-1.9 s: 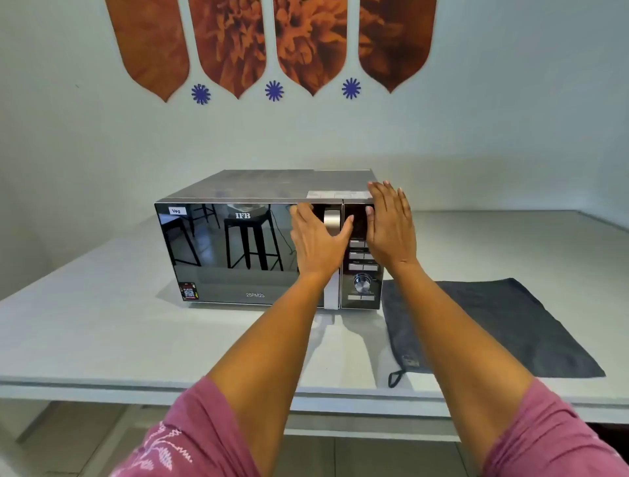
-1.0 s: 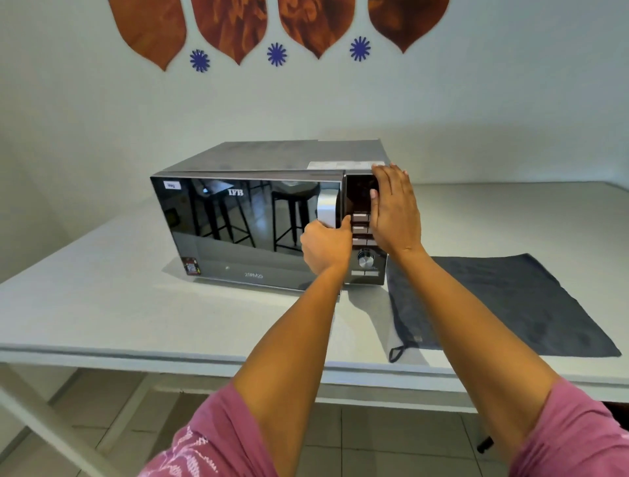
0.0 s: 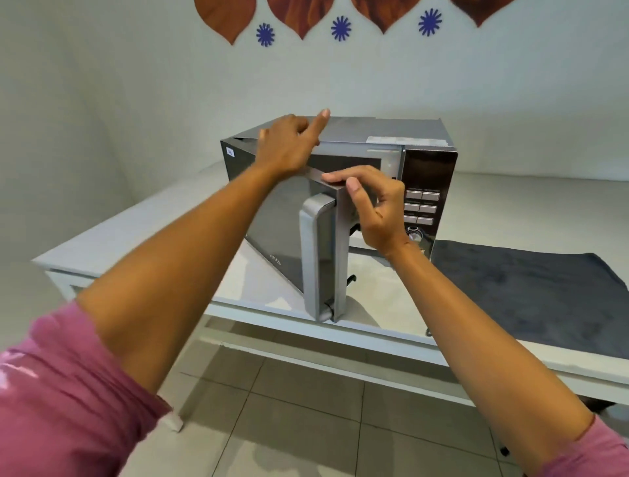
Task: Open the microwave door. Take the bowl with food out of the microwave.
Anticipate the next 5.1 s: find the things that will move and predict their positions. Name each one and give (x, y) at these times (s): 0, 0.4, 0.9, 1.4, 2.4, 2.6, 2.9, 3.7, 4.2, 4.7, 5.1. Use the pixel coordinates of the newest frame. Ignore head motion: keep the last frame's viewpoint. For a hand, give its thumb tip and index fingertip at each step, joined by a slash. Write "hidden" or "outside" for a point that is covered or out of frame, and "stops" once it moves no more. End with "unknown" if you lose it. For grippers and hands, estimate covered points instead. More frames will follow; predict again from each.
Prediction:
microwave door: (278, 224) (233, 248) (190, 244) (176, 241) (174, 230) stops
glass bowl with orange food: hidden (326, 196) (326, 196) (326, 196) (326, 196) (326, 196) (326, 196) (325, 196) (322, 200) (328, 214) (356, 243)
left hand: (321, 113)/(310, 146) (281, 160)/(250, 153) (231, 170)/(189, 148) (211, 160)/(166, 141) (291, 185)/(278, 175) (299, 186)/(291, 185) (297, 171)/(297, 183) (294, 173)/(309, 186) (290, 178)/(302, 188) (293, 188)/(308, 199) (324, 219)/(340, 227)
right hand: (348, 173)/(327, 176) (243, 211)/(224, 200) (139, 243)/(130, 214) (222, 233)/(216, 210) (344, 196)/(338, 203) (354, 190)/(350, 194) (358, 182)/(354, 186) (356, 178)/(342, 184) (354, 182)/(343, 188) (369, 194)/(347, 201) (402, 224)/(376, 230)

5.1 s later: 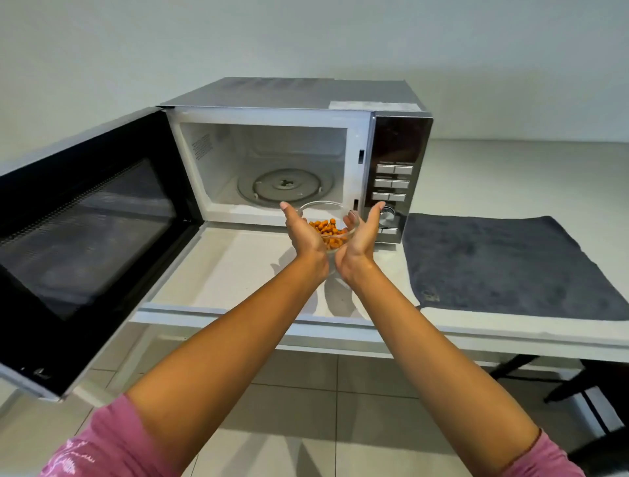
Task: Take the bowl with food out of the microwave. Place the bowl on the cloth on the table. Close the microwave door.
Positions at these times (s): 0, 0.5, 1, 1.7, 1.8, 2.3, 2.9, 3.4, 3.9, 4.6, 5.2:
microwave door: (84, 236) (84, 236) (84, 236) (84, 236) (84, 236) (84, 236) (84, 236) (90, 241) (130, 248) (231, 222) (254, 190)
glass bowl with orange food: (325, 227) (410, 251) (487, 253) (505, 247) stops
left hand: (287, 204)/(306, 210) (382, 227)/(410, 229) (456, 225)/(481, 231) (479, 218)/(499, 228) (481, 214)/(491, 216) (439, 191)/(442, 192) (276, 172)/(240, 147) (109, 179)/(22, 136) (148, 174)/(92, 137) (283, 129)/(270, 135) (322, 110)/(320, 98)
right hand: (376, 204)/(346, 211) (469, 234)/(432, 237) (560, 242)/(512, 240) (583, 233)/(538, 233) (591, 228)/(557, 230) (517, 187)/(513, 175) (382, 173)/(382, 153) (325, 165)/(331, 139) (298, 159)/(302, 138) (288, 102)/(285, 96) (318, 94)/(350, 93)

